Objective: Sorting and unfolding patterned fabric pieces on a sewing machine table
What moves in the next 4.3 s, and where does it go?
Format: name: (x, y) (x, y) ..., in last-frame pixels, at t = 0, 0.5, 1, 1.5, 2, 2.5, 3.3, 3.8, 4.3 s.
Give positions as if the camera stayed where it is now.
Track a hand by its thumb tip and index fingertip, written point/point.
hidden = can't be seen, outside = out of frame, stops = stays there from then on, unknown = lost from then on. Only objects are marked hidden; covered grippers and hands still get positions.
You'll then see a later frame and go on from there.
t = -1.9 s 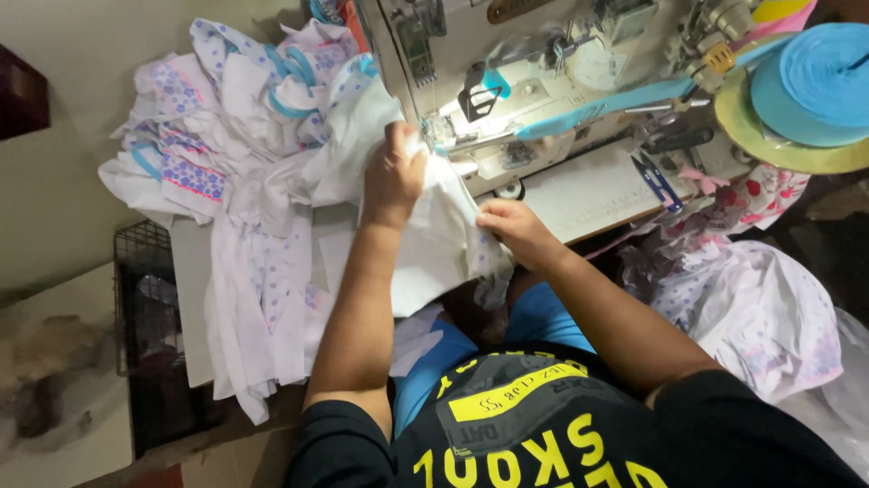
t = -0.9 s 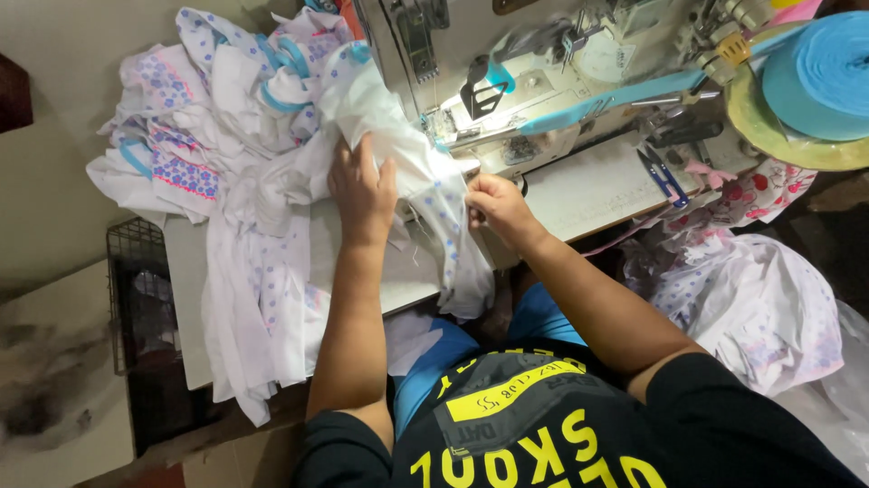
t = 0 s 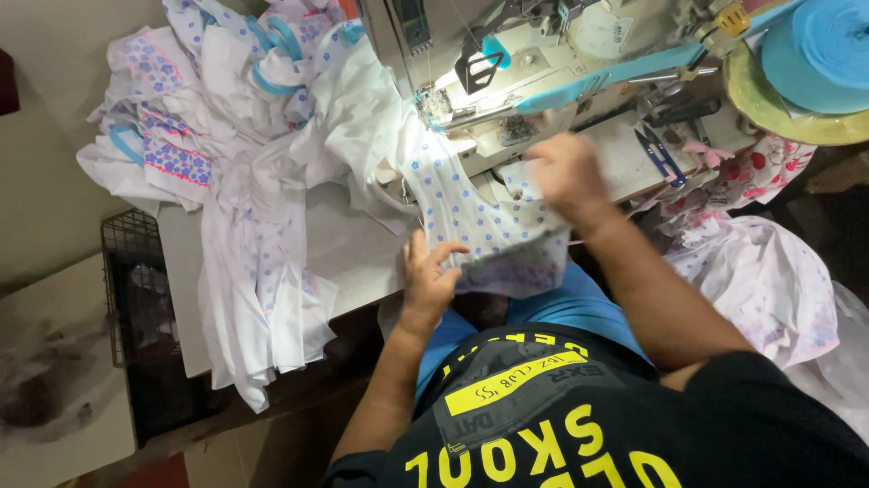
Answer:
white floral garment with blue trim: (434, 197) (414, 184) (393, 146) (369, 125) (341, 86) (407, 187) (354, 215) (381, 211) (390, 187)
left hand: (452, 270)/(461, 257) (409, 242)/(413, 221) (374, 121)/(369, 110) (417, 151)/(409, 122) (366, 92)/(374, 71) (442, 221)/(439, 188) (356, 301)/(376, 298) (418, 175)/(424, 149) (422, 149)/(424, 128)
right hand: (534, 170)/(534, 166) (473, 195)/(473, 208) (464, 186)/(464, 196) (462, 185)/(455, 151) (446, 165)/(435, 145) (453, 236)/(437, 227) (402, 256)/(398, 235) (461, 226)/(458, 231) (500, 194)/(503, 197)

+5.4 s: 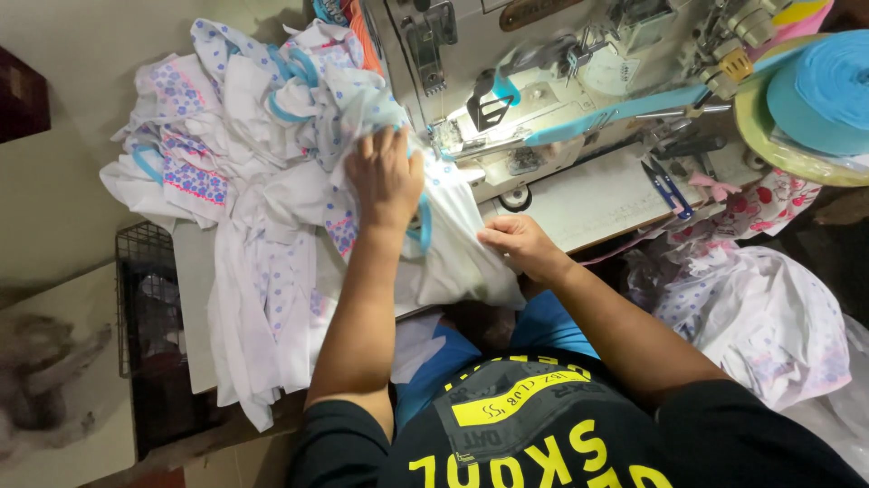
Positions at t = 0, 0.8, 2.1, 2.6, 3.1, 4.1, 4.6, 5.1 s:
white floral garment with blue trim: (421, 210) (417, 225) (386, 157) (372, 143) (342, 149) (342, 149) hidden hidden
white floral garment with blue trim: (262, 298) (262, 298) (262, 298) (259, 291) (265, 333) (347, 280) (413, 217) (414, 224)
left hand: (416, 154)/(407, 135) (390, 270)/(375, 264) (339, 171)/(324, 142) (212, 263)/(206, 256) (181, 365)/(178, 342) (271, 242)/(267, 224) (375, 186)/(375, 177) (427, 202)/(436, 175)
right hand: (481, 232)/(480, 239) (474, 219)/(484, 211) (415, 240)/(398, 226) (333, 233)/(318, 195) (255, 303)/(234, 257) (423, 321)/(385, 304) (489, 243)/(487, 247) (497, 261)/(500, 268)

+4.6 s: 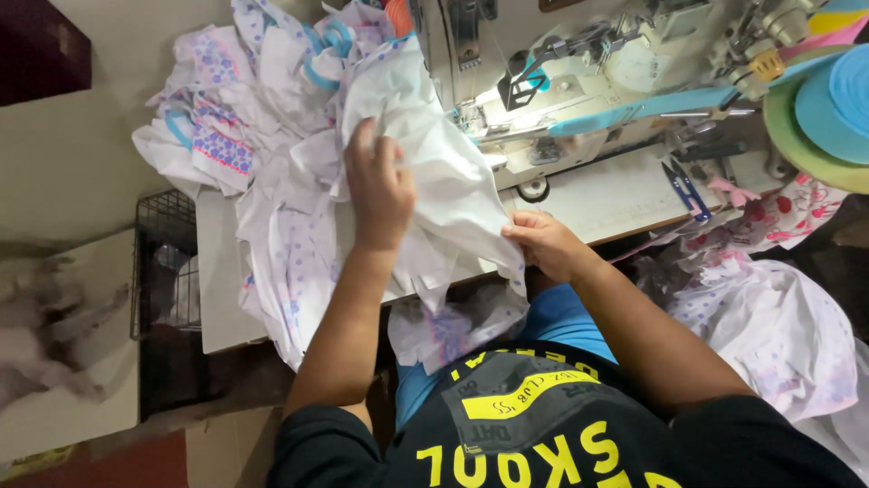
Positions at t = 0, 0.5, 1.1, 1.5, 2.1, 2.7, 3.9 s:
white floral garment with blue trim: (434, 197) (435, 202) (432, 176) (428, 171) (431, 167) (453, 192) (416, 132)
left hand: (400, 162)/(401, 153) (450, 181)/(461, 156) (460, 180)/(453, 152) (404, 199)/(388, 176) (447, 198)/(438, 176) (444, 274)/(461, 263) (457, 167)/(446, 142)
right hand: (505, 229)/(503, 234) (513, 246)/(515, 253) (514, 232)/(510, 239) (502, 227)/(498, 235) (471, 196)/(468, 195) (541, 183)/(532, 177) (488, 203)/(485, 175)

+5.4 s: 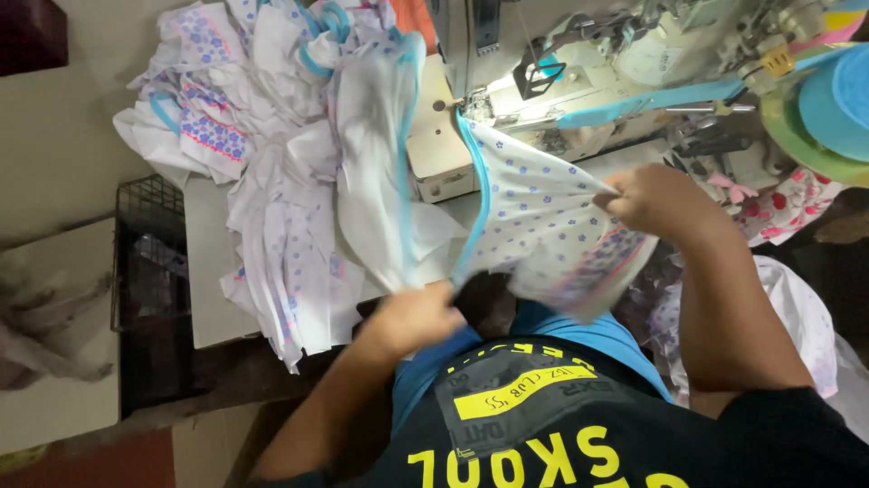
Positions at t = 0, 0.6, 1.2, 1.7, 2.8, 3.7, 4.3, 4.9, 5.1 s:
white floral garment with blue trim: (468, 210) (400, 223) (432, 212) (445, 196) (456, 179) (411, 121) (399, 96) (369, 103) (369, 103)
white floral garment with blue trim: (288, 264) (288, 264) (288, 264) (288, 264) (288, 264) (288, 264) (299, 236) (284, 268) (385, 209)
left hand: (453, 296)/(437, 279) (407, 304)/(415, 292) (467, 175)/(463, 142) (481, 217)/(483, 186) (460, 257)/(464, 241) (370, 167)/(368, 137) (227, 196)/(222, 194) (158, 221)/(139, 208) (332, 122)/(331, 107)
right hand: (591, 219)/(604, 221) (442, 262)/(446, 242) (514, 229)/(505, 228) (526, 212)/(524, 220) (510, 224)/(510, 190) (446, 179)/(440, 156) (369, 164)/(362, 130) (369, 240)/(362, 235) (479, 242)/(455, 232)

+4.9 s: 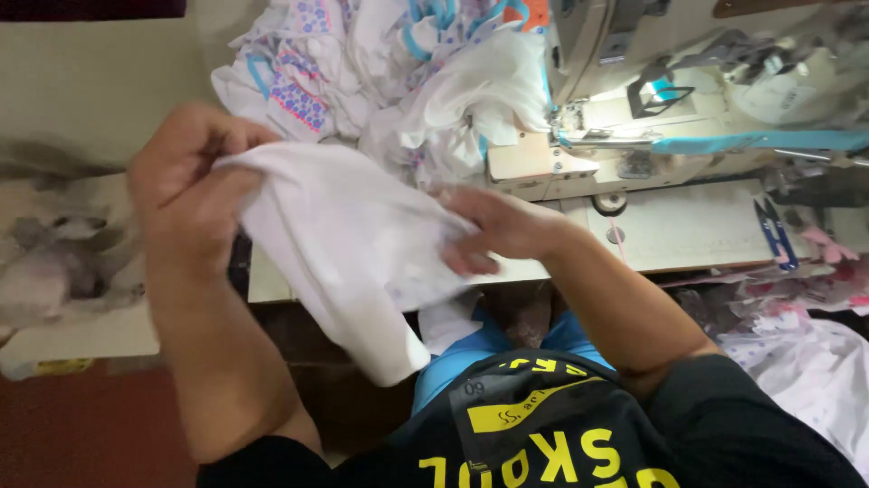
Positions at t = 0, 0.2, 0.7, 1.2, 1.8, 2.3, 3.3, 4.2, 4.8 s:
white floral garment with blue trim: (360, 244) (465, 203) (488, 209) (503, 203) (507, 179) (525, 156) (524, 187) (507, 158) (499, 126)
left hand: (267, 180)/(254, 165) (435, 108)/(438, 94) (547, 185)/(562, 165) (555, 168)/(557, 147) (478, 209)/(470, 186) (517, 184)/(513, 172) (513, 281)/(529, 278) (498, 101)/(508, 87) (515, 129)/(524, 101)
right hand: (445, 231)/(439, 225) (552, 252)/(527, 238) (568, 251)/(560, 254) (578, 224)/(573, 224) (565, 243)/(559, 240) (581, 217)/(575, 191) (567, 214)/(565, 220) (574, 207)/(569, 219) (570, 187)/(569, 166)

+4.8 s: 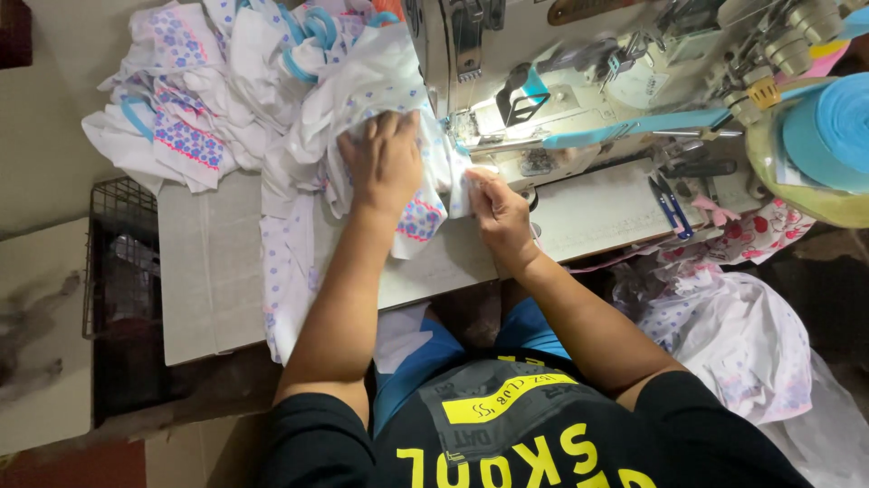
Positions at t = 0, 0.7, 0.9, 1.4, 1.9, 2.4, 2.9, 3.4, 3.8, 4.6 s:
white floral garment with blue trim: (394, 142) (402, 209) (420, 227) (401, 239) (357, 228) (357, 235) (406, 206) (426, 214) (440, 213) (441, 197)
left hand: (412, 143)/(416, 114) (399, 242)/(413, 242) (433, 261)/(446, 247) (418, 283)/(428, 268) (318, 271)/(340, 260) (369, 265)/(360, 283) (453, 202)/(464, 175) (468, 198)/(472, 172) (439, 198)/(447, 184) (431, 159)/(425, 123)
right hand: (475, 193)/(469, 173) (483, 209)/(470, 199) (455, 257)/(451, 255) (429, 259)/(432, 249) (405, 303)/(404, 269) (384, 291)/(392, 266) (463, 214)/(463, 170) (496, 240)/(491, 242) (517, 224)/(513, 228) (491, 237)/(490, 244)

